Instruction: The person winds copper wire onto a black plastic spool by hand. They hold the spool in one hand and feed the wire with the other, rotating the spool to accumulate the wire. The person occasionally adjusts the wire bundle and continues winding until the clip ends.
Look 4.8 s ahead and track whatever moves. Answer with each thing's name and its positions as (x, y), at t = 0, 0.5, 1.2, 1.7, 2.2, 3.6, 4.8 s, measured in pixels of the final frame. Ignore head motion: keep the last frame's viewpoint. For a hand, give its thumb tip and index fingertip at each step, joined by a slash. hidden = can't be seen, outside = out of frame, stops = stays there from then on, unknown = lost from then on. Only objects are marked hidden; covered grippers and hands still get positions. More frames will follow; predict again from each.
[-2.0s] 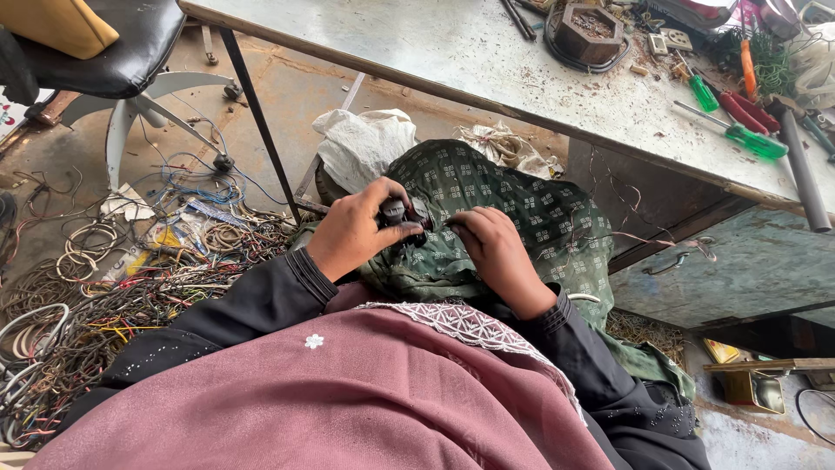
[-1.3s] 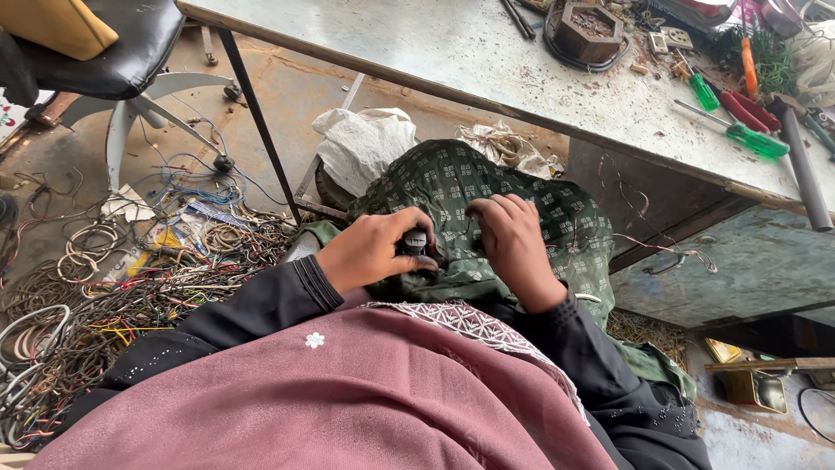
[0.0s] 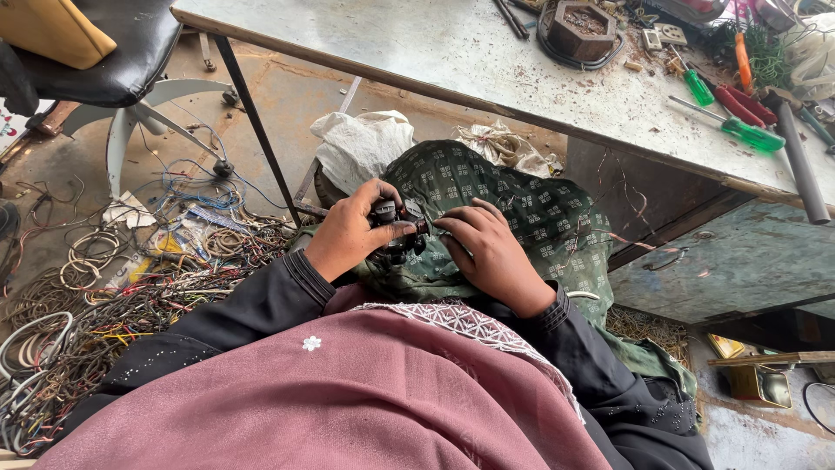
black spoked spool (stator): (399, 227) (406, 238) (392, 218) (406, 232) (390, 212) (404, 224) (440, 144)
left hand: (413, 230)/(394, 201) (420, 252)/(406, 220) (405, 219)/(388, 193) (420, 247)/(405, 215) (400, 206)/(381, 185) (399, 207)/(392, 194) (458, 155)/(456, 132)
right hand: (446, 241)/(438, 225) (461, 228)/(456, 217) (484, 221)/(469, 190) (461, 233)/(449, 220) (470, 222)/(461, 211) (458, 237)/(445, 220) (500, 211)/(502, 161)

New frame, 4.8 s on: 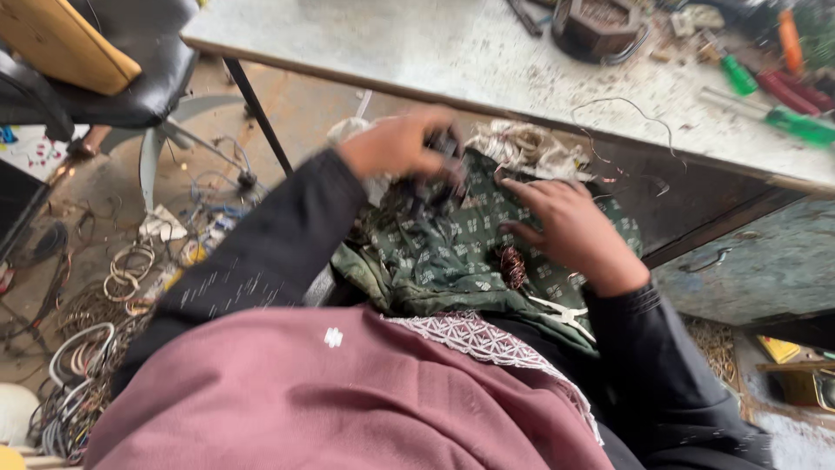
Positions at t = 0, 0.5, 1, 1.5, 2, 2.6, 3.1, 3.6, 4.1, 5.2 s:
black spoked spool (stator): (437, 172) (469, 40) (459, 99) stops
copper wire bundle: (513, 266) (513, 266) (510, 263) (552, 252) (535, 226) (508, 219) (485, 204) (509, 223) (456, 157) (511, 229)
left hand: (461, 176)/(459, 152) (514, 39)/(490, 27) (537, 66)/(530, 36) (511, 254)/(551, 218) (534, 270)/(524, 213) (498, 251)/(503, 230) (457, 188)/(494, 201) (491, 246)/(509, 195) (452, 196)/(425, 157) (505, 272)/(498, 226)
right hand: (508, 229)/(508, 178) (535, 193)/(527, 150) (506, 266)/(524, 246) (544, 274)/(549, 219) (560, 310)/(590, 225) (571, 281)/(565, 265) (509, 256)/(510, 244) (535, 227)/(514, 224) (501, 249)/(482, 250) (532, 251)/(524, 224)

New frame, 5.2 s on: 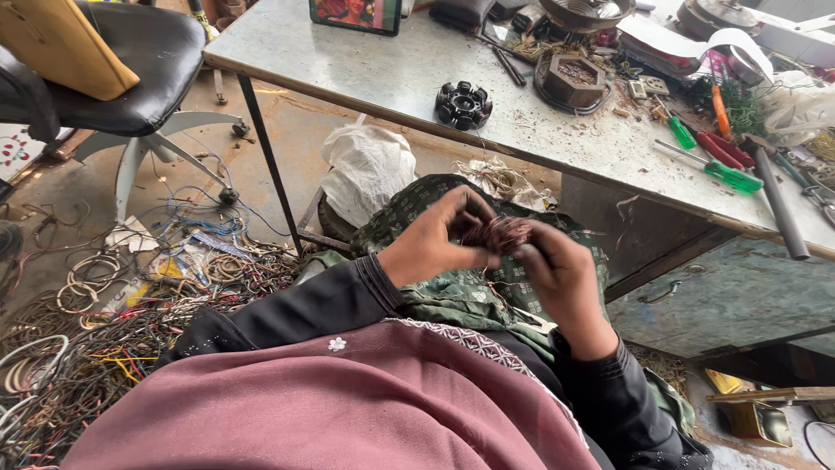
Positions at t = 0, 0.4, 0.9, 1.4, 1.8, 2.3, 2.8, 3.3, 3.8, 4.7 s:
copper wire bundle: (497, 235) (490, 227) (437, 177) (465, 240) (466, 251) (478, 307) (479, 250) (441, 189) (430, 172) (448, 184)
left hand: (498, 263)/(493, 221) (505, 257)/(514, 202) (441, 170)/(434, 150) (468, 198)/(498, 234) (482, 228)/(496, 230) (477, 351)/(495, 303) (491, 285)/(499, 240) (462, 210)/(439, 177) (458, 189)/(441, 159) (462, 198)/(462, 157)
right hand: (521, 248)/(515, 224) (509, 244)/(519, 213) (469, 262)/(462, 233) (482, 260)/(483, 244) (540, 260)/(541, 242) (501, 302)/(495, 285) (510, 243)/(507, 234) (492, 246)/(485, 238) (471, 258)/(469, 250) (478, 260)/(470, 242)

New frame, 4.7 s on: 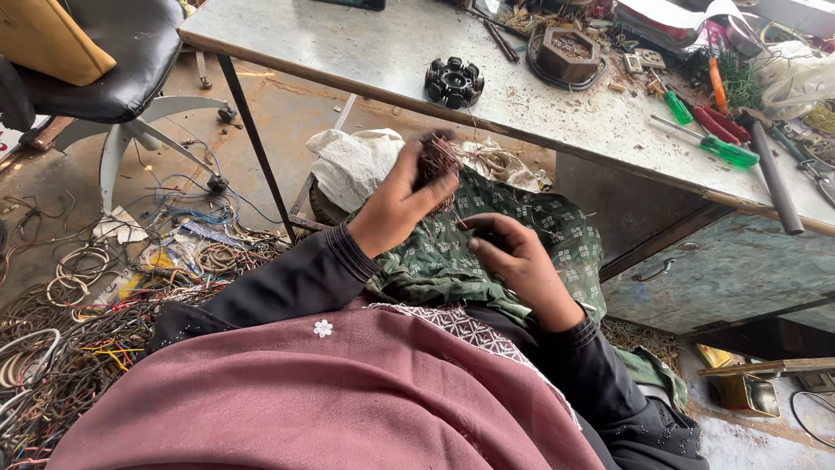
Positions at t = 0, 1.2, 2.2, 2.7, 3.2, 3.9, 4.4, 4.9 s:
copper wire bundle: (437, 167) (444, 179) (492, 218) (476, 215) (433, 198) (464, 196) (486, 211) (457, 240)
left hand: (452, 181)/(451, 138) (456, 213)/(453, 153) (475, 231)/(487, 201) (489, 241)/(494, 204) (405, 159)/(451, 172) (444, 185)/(456, 175) (468, 235)/(466, 191) (455, 268)/(478, 227)
right hand: (471, 244)/(462, 227) (503, 230)/(492, 225) (519, 230)/(516, 208) (496, 236)/(505, 205) (470, 243)/(464, 230) (491, 222)/(485, 218) (509, 229)/(497, 215) (475, 260)/(487, 247)

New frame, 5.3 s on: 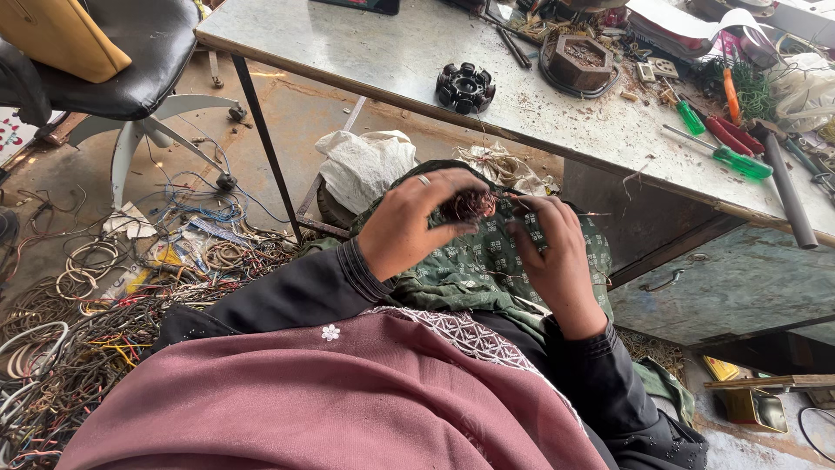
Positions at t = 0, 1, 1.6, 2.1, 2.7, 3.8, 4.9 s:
copper wire bundle: (470, 205) (489, 205) (483, 235) (490, 243) (479, 198) (450, 247) (470, 227)
left hand: (471, 229)/(477, 185) (457, 180)/(473, 189) (480, 261)/(497, 229) (479, 254)/(506, 219) (471, 220)/(464, 173) (447, 272)/(470, 236) (461, 249)/(471, 199)
right hand: (515, 223)/(522, 200) (515, 233)/(526, 212) (505, 251)/(508, 234) (508, 238)/(502, 217) (481, 246)/(470, 238) (496, 252)/(494, 238) (478, 267)/(479, 258)

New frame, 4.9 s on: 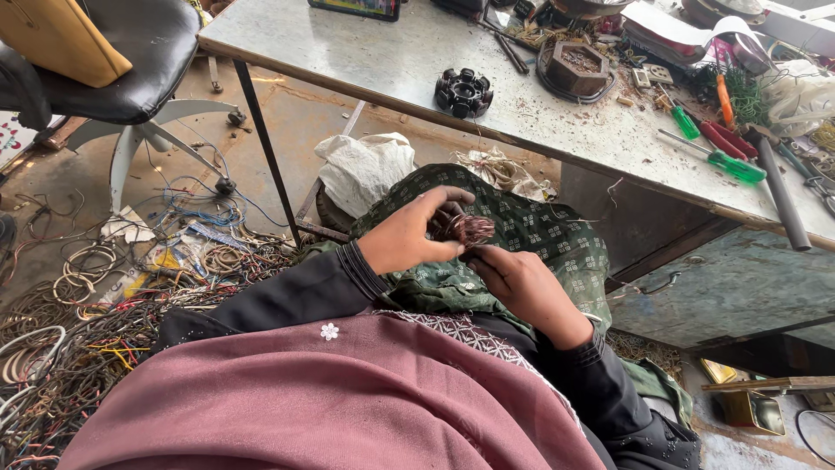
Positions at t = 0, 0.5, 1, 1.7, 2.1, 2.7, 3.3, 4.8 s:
copper wire bundle: (466, 230) (440, 197) (458, 192) (487, 231) (474, 240) (490, 235) (446, 192) (442, 160)
left hand: (457, 251)/(466, 202) (452, 217)/(446, 175) (454, 197)/(457, 179) (459, 216)/(475, 224) (471, 275)/(475, 221) (463, 241)/(493, 209) (459, 220)/(437, 177) (433, 191)/(419, 161)
right hand: (474, 269)/(475, 260) (503, 245)/(496, 234) (470, 255)/(458, 248) (495, 250)/(492, 221) (486, 259)/(481, 245) (543, 230)/(531, 220) (481, 244)/(470, 235) (481, 250)/(482, 223)

